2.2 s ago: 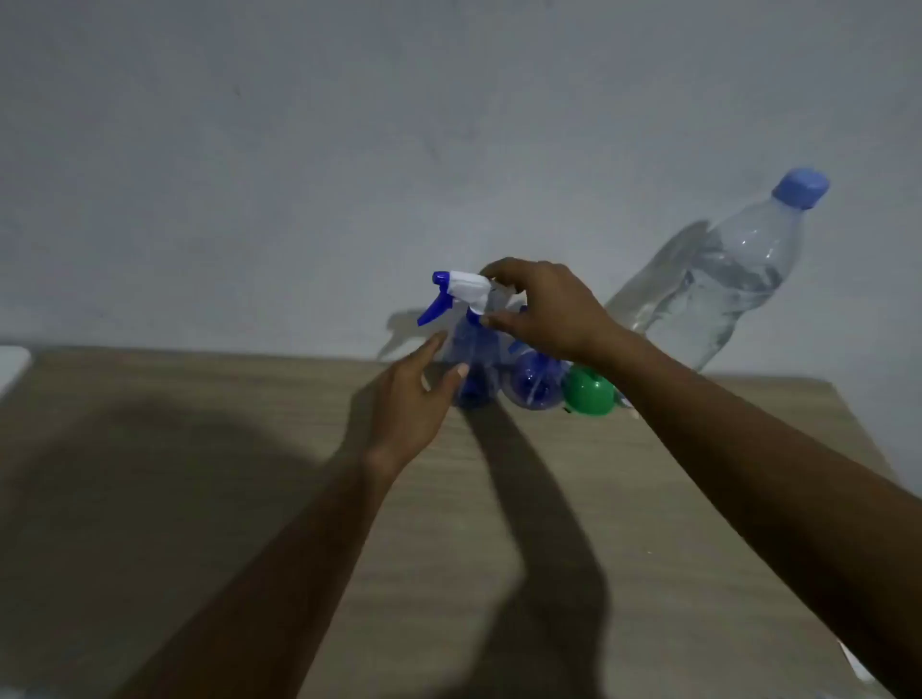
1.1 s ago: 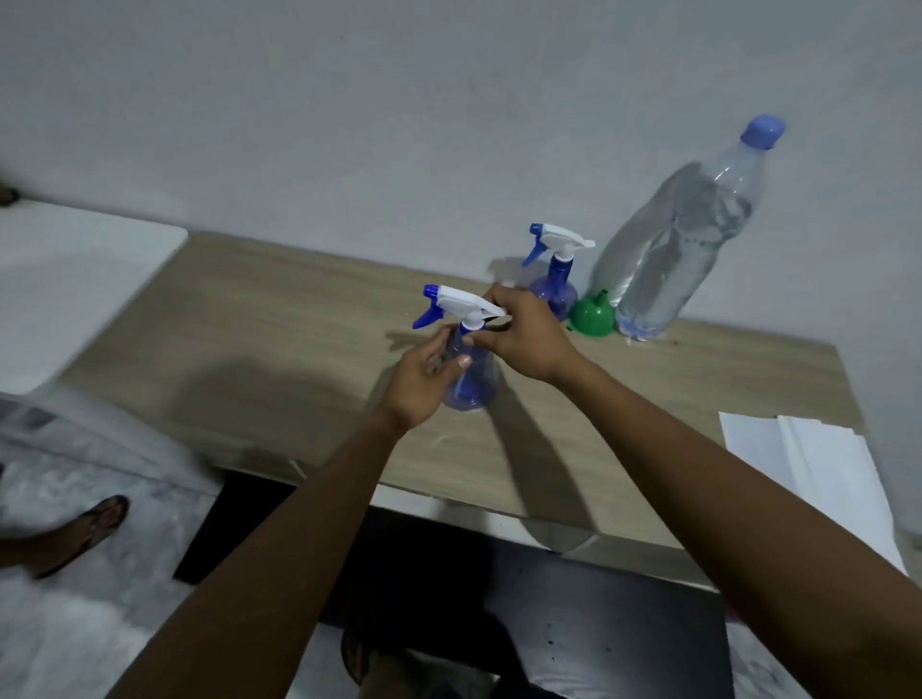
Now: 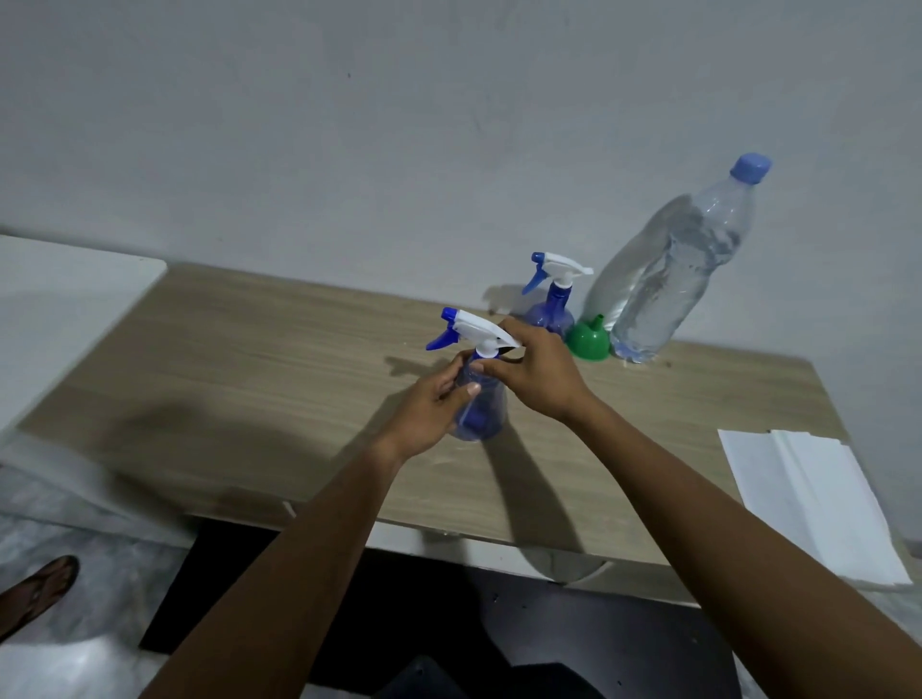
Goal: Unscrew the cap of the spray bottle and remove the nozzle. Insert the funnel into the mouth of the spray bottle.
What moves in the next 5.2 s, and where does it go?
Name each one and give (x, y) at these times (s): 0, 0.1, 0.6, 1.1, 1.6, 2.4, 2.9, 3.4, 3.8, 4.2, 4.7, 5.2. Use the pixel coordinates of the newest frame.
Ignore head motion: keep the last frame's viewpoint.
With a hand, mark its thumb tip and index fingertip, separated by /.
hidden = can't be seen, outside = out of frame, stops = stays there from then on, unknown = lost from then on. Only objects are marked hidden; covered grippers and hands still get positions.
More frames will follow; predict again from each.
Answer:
white and blue trigger nozzle with tube: (480, 331) (477, 332) (475, 333) (476, 331) (476, 331) (480, 329) (478, 331) (476, 328) (479, 326) (531, 218) (520, 346) (497, 360)
right hand: (473, 365)/(486, 347) (474, 365)/(482, 347) (461, 365)/(487, 344) (488, 366)/(478, 349) (471, 363)/(485, 349) (488, 365)/(481, 344) (467, 361)/(490, 351) (466, 368)/(479, 343) (478, 365)/(477, 347) (514, 273)/(518, 255) (514, 372)/(524, 354) (506, 395)/(499, 388)

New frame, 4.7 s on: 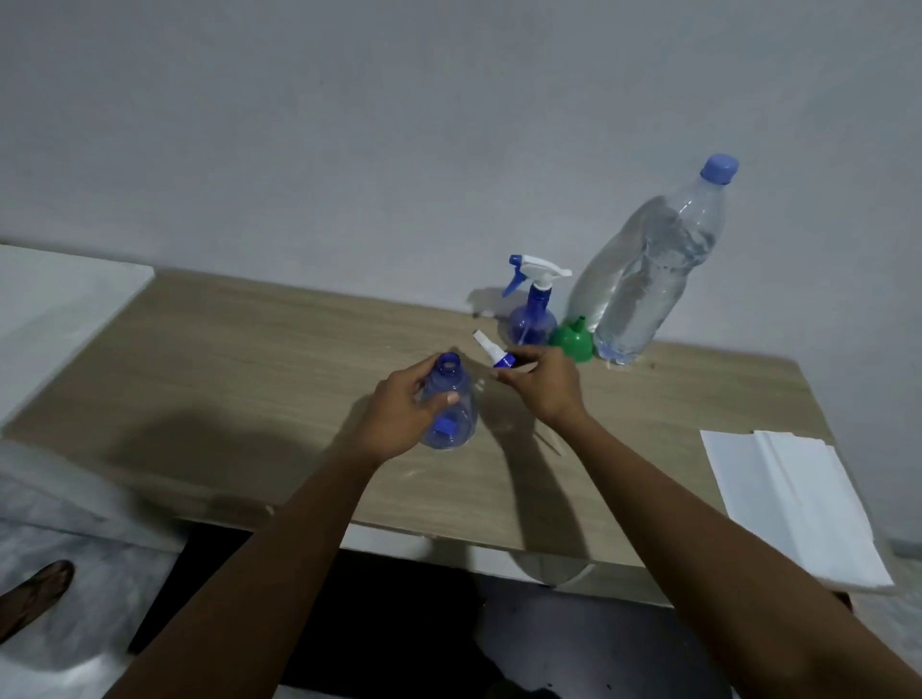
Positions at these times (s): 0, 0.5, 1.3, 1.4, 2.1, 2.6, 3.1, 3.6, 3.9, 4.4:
white and blue trigger nozzle with tube: (491, 349) (471, 365) stops
green plastic funnel: (572, 340) (572, 340) (568, 338) (567, 339) (542, 379) (499, 344) (458, 313) (451, 331) (440, 343) (449, 342)
right hand: (491, 375)/(502, 356) (485, 398)/(479, 391) (578, 330)/(590, 316) (577, 330)/(583, 318) (554, 365)/(565, 371) (511, 376)/(521, 360) (462, 354)/(465, 343) (454, 374)/(448, 357) (453, 378)/(450, 355) (474, 388)/(476, 364)

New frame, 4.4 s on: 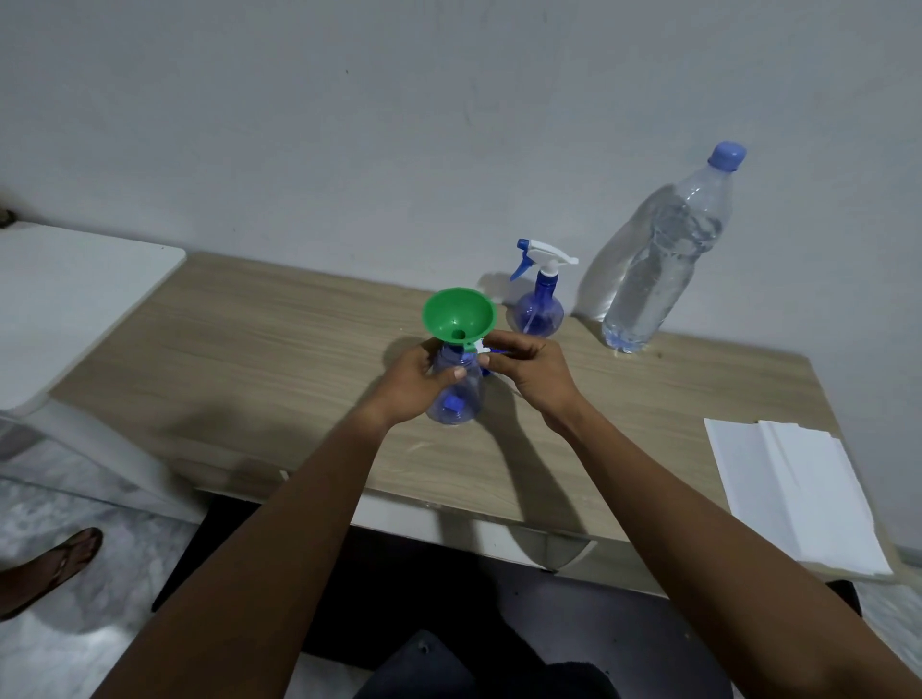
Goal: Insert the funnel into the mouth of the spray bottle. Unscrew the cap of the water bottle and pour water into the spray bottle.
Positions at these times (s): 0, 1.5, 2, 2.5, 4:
translucent blue spray bottle body: (455, 388) (473, 367) stops
large clear water bottle: hidden (698, 265) (702, 339) (671, 355) (672, 356)
light blue bottle cap: (726, 156) (741, 172) (765, 210) (730, 239) (746, 238)
left hand: (465, 373)/(463, 349) (731, 246)/(680, 205) (737, 309)/(685, 254) (706, 339)/(676, 264) (702, 324)/(670, 269)
right hand: (482, 364)/(485, 342) (716, 189)/(725, 175) (738, 214)/(737, 214) (699, 250)/(699, 243) (706, 251)/(713, 235)

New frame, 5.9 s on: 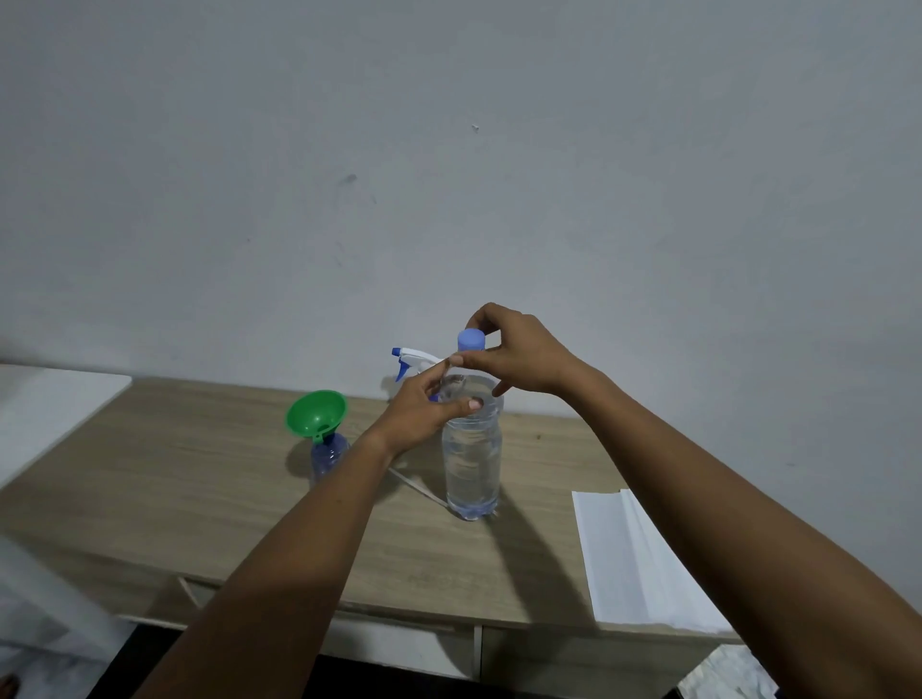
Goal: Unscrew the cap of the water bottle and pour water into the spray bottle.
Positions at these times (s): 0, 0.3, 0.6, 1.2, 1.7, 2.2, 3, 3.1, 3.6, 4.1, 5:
translucent blue spray bottle body: (329, 455) (329, 455) (329, 455) (329, 455) (329, 455) (308, 477) (299, 489) stops
large clear water bottle: (473, 434) (471, 433) (471, 431) (471, 426) (473, 425) (427, 436) (388, 477) (392, 479) (402, 499) stops
light blue bottle cap: (471, 339) (477, 320) (522, 393) (498, 547) stops
left hand: (485, 404)/(471, 362) (481, 406)/(468, 359) (477, 409)/(465, 364) (478, 409)/(459, 361) (411, 479)/(403, 459) (329, 487)/(298, 458) (325, 479)/(327, 448) stops
right hand: (455, 351)/(469, 338) (472, 323)/(464, 320) (512, 399)/(518, 383) (484, 516)/(512, 478) (439, 431)/(489, 382) (402, 432)/(444, 374) (361, 468)/(359, 406) (359, 471)/(365, 413) (367, 479)/(355, 422) (362, 484)/(353, 430) (357, 487)/(340, 439)

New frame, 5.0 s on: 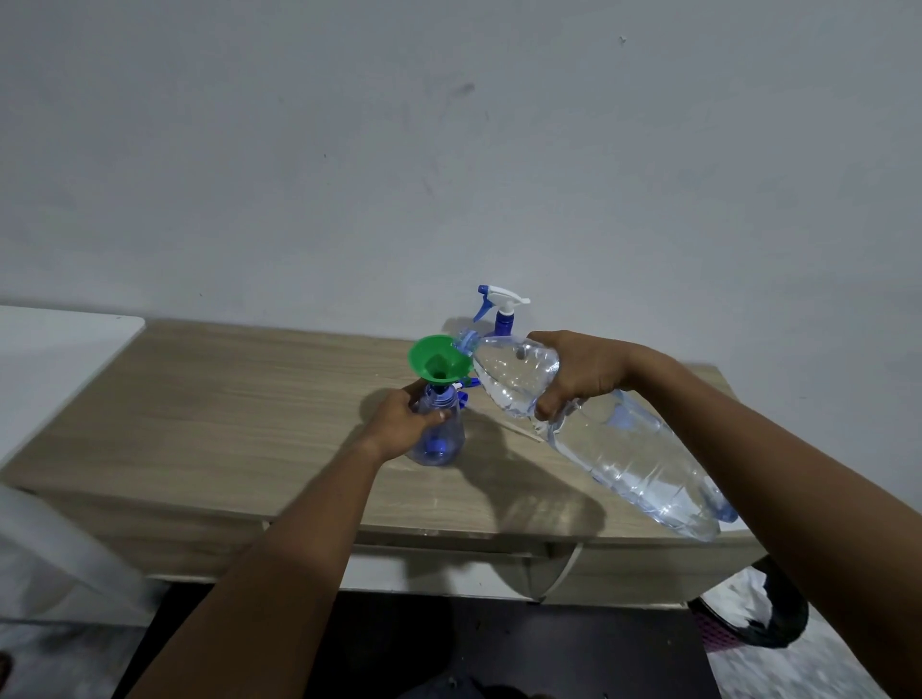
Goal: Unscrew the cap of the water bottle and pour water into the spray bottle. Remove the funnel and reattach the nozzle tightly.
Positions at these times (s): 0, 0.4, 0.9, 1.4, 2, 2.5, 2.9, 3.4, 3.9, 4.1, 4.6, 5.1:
large clear water bottle: (595, 429) (591, 434) (590, 435) (595, 437) (596, 438) (595, 437) (594, 437) (556, 391) (555, 342) (559, 332) (575, 336) (577, 330)
right hand: (537, 415)/(515, 368) (537, 420)/(515, 375) (537, 423)/(518, 379) (539, 424)/(520, 379) (538, 424)/(518, 379) (540, 425)/(519, 381) (539, 422)/(515, 374) (524, 380)/(534, 321) (528, 329)/(578, 282) (527, 322)/(584, 280) (549, 332)/(612, 294) (487, 380)/(509, 353)

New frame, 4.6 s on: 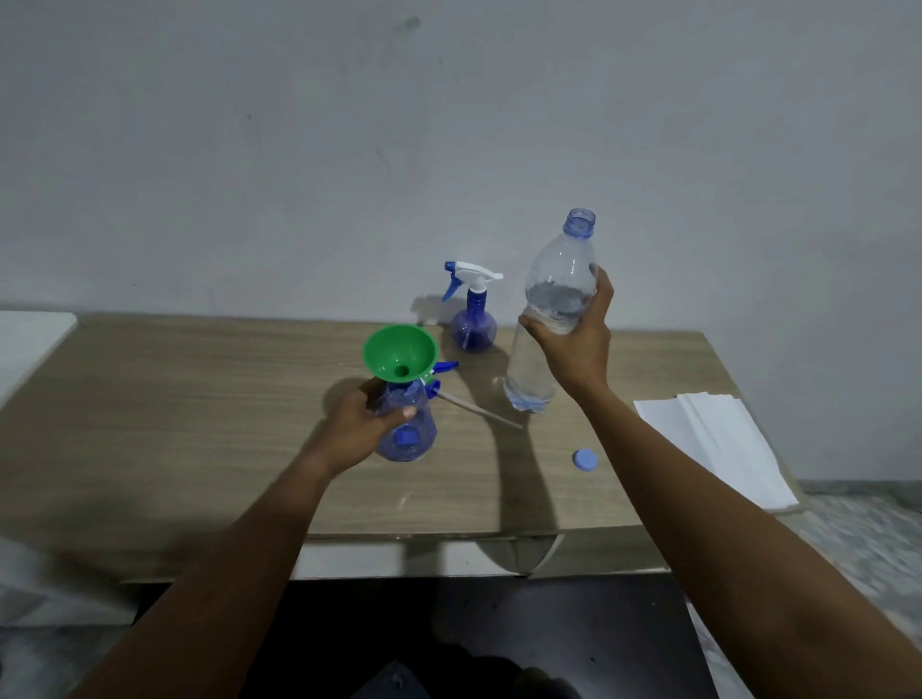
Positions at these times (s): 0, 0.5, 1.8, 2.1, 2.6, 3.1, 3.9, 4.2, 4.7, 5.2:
translucent blue spray bottle body: (405, 424) (406, 424) (389, 423) stops
white and blue trigger nozzle with tube: (432, 376) (432, 376) (432, 376) (432, 376) (432, 376) (420, 371) (412, 342) (408, 298) (413, 226) (382, 289)
green plastic funnel: (401, 355) (401, 355) (467, 420) (462, 424) stops
left hand: (415, 412)/(410, 386) (408, 419)/(409, 390) (394, 416)/(393, 375) (394, 415)/(391, 376) (395, 415)/(394, 376) (397, 411)/(393, 371) stops
right hand: (522, 317)/(591, 270) (453, 374)/(477, 342) (455, 444)/(475, 390) (450, 455)/(468, 390) (449, 457)/(467, 403) (431, 379)/(448, 363) (416, 364)/(424, 365) (417, 328)/(422, 318) (417, 279)/(414, 247) (384, 334)/(382, 311)

